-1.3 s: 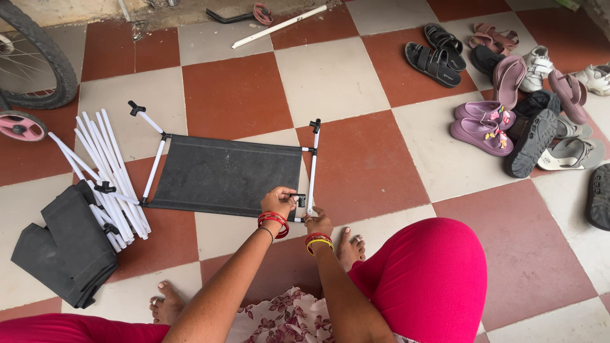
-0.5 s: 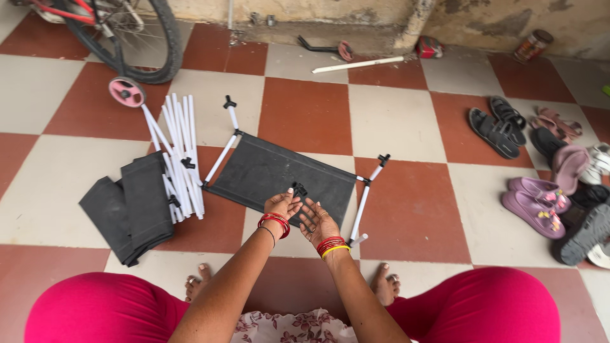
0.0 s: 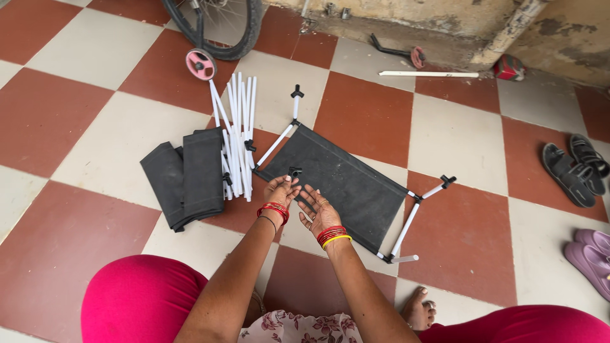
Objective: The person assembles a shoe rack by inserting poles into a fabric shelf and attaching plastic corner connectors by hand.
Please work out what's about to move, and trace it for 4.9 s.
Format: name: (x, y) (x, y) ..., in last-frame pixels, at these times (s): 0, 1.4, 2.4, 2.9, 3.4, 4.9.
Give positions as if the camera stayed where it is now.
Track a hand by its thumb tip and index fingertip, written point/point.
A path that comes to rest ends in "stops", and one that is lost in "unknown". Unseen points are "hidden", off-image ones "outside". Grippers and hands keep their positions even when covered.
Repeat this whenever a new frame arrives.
black fabric shelf with white poles: (338, 189) (338, 189) (338, 189) (338, 189) (371, 204) (373, 207)
black plastic corner connector: (295, 172) (230, 157) (225, 162) stops
black plastic corner connector: (250, 146) (250, 146) (254, 154) (273, 188) (299, 215) hidden
left hand: (290, 177)/(289, 177) (230, 169)/(234, 168) (255, 158)/(254, 146) (274, 191)/(273, 182) (282, 233)/(292, 209) (299, 215)/(287, 225)
right hand: (318, 189)/(306, 187) (293, 192)/(284, 194) (313, 201)/(303, 201) (317, 210)/(306, 209) (304, 230)/(301, 224) (287, 242)/(298, 220)

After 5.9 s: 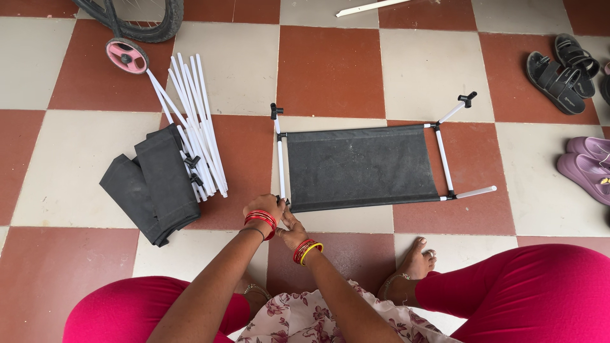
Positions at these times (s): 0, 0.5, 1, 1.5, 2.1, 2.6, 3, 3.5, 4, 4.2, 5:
black plastic corner connector: (281, 199) (281, 199) (281, 195) (281, 192) (273, 178) (240, 164) (224, 166) (211, 162) (198, 156) (194, 161) (194, 161)
left hand: (283, 200)/(273, 210) (280, 207)/(278, 195) (282, 206)/(275, 203) (288, 192)/(279, 192) (278, 182)/(269, 177) (234, 188)/(232, 188) (224, 191)/(221, 191) (220, 190)/(218, 189) (223, 189)/(219, 189) (223, 187)/(221, 185) (287, 200)/(281, 195)
right hand: (275, 231)/(287, 204) (274, 228)/(287, 202) (274, 229)/(286, 202) (282, 224)/(290, 203) (280, 182)/(274, 172) (247, 160)/(244, 160) (229, 163)/(228, 163) (216, 163)/(217, 157) (213, 171)/(208, 156) (214, 166)/(208, 158) (282, 131)/(283, 132)

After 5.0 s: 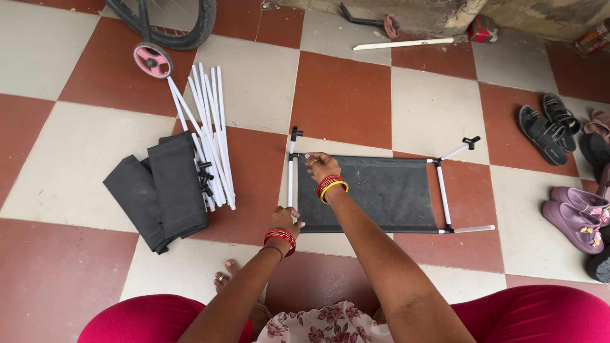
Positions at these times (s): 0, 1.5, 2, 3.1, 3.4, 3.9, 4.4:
black plastic corner connector: (295, 133) (292, 141) (289, 138) (287, 137) (278, 135) (280, 167) (292, 198)
left hand: (302, 224)/(296, 218) (287, 239)/(290, 241) (288, 236)/(292, 240) (294, 236)/(293, 237) (295, 241)/(290, 239) (268, 197)/(271, 190) (285, 195)/(283, 185)
right hand: (307, 156)/(307, 157) (282, 145)/(294, 142) (291, 143)/(287, 138) (288, 140)/(288, 136) (280, 136)/(284, 132) (288, 169)/(285, 169) (298, 197)/(293, 194)

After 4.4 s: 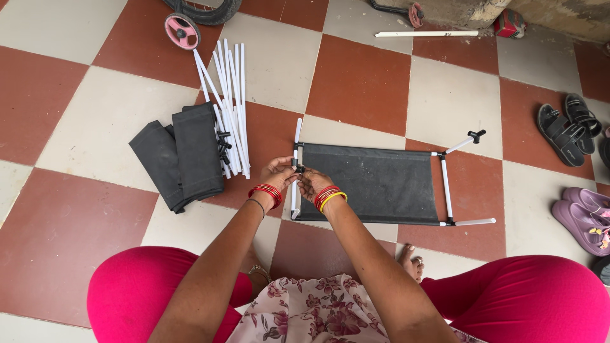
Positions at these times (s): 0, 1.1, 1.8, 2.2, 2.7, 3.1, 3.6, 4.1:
black fabric shelf with white poles: (367, 184) (361, 173) (346, 160) (346, 159) (348, 170) stops
black plastic corner connector: (299, 170) (229, 151) (209, 143) (208, 145) (208, 152) stops
left hand: (293, 167)/(291, 159) (229, 155)/(227, 152) (211, 151)/(205, 146) (214, 159)/(203, 151) (247, 147)/(245, 144) (315, 166)/(315, 161) (363, 196)/(365, 188) (383, 213)/(386, 208)
right hand: (305, 171)/(300, 168) (285, 189)/(286, 186) (264, 169)/(265, 165) (266, 172)/(267, 162) (297, 183)/(299, 171) (333, 193)/(338, 180) (395, 208)/(416, 201) (445, 216)/(468, 218)

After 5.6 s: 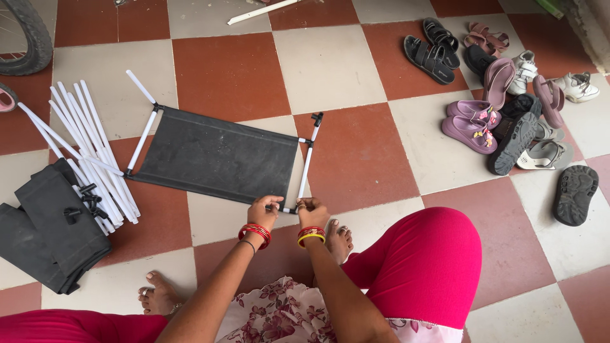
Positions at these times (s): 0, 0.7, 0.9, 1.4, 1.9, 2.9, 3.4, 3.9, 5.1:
black plastic corner connector: (317, 118) (317, 118) (317, 118) (319, 139) (322, 140) (319, 141) (319, 140) (304, 135) (195, 195)
left hand: (276, 206)/(281, 197) (285, 226)/(287, 225) (287, 225)/(285, 224) (290, 224)/(287, 226) (288, 224)/(287, 227) (288, 223)/(284, 227) (289, 224)/(285, 227) (287, 224)/(283, 228) (195, 189)/(198, 188)
right hand: (300, 200)/(302, 201) (323, 158)/(327, 160) (321, 151)/(328, 144) (315, 139)/(324, 138) (325, 143)/(317, 135) (319, 143)/(317, 131) (318, 139)/(322, 136) (310, 130)/(309, 132) (206, 185)/(209, 196)

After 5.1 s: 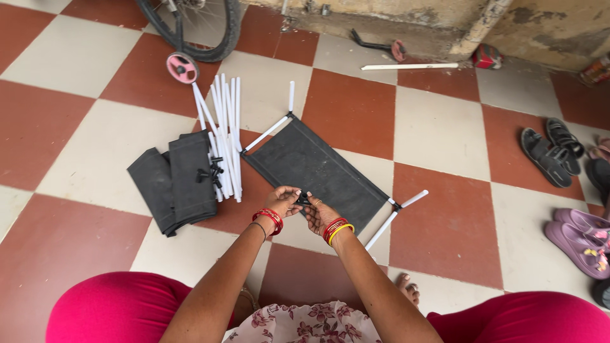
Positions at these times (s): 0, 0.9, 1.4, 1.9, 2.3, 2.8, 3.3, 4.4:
black fabric shelf with white poles: (317, 176) (317, 176) (317, 176) (317, 176) (317, 176) (305, 178) (306, 171) (296, 130)
black plastic corner connector: (303, 199) (203, 184) (191, 184) stops
left hand: (298, 194)/(299, 193) (200, 189)/(201, 192) (200, 191)/(202, 187) (251, 180)/(254, 178) (297, 190)/(301, 189) (306, 207)/(311, 207) (300, 216)/(305, 216) (306, 198)/(298, 191)
right hand: (308, 193)/(307, 204) (302, 210)/(297, 215) (305, 211)/(299, 216) (324, 208)/(318, 212) (357, 229)/(357, 228) (345, 260)/(356, 258) (362, 235)/(368, 238) (368, 182)/(357, 190)

